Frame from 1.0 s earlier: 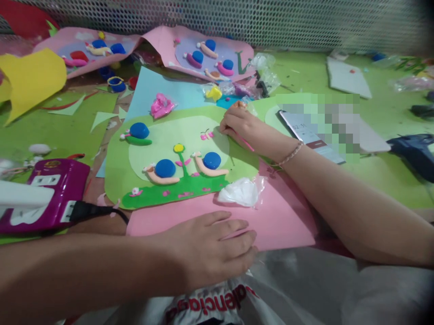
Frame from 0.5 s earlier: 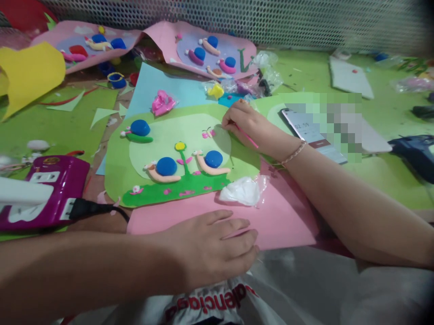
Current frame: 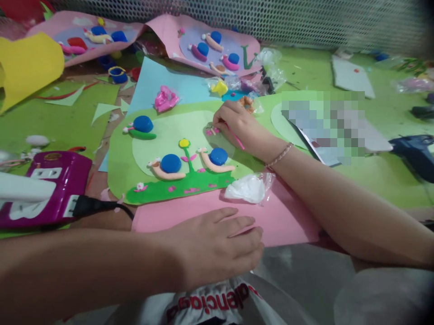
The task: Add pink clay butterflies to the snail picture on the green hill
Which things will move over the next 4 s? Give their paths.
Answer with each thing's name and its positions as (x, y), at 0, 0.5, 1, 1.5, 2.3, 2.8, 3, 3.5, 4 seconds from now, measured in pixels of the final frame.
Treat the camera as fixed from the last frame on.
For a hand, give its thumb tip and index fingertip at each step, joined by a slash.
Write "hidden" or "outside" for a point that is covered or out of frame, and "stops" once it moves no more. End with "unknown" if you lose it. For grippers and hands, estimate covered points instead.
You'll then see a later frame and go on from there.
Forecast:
pink clay modelling tool: (236, 139) (236, 139) (238, 140) (241, 140) stops
right hand: (219, 120)/(217, 129) (218, 122)/(217, 131) (218, 122)/(217, 130) (218, 123)/(217, 131) (221, 127)/(213, 130) (220, 129)/(211, 134) stops

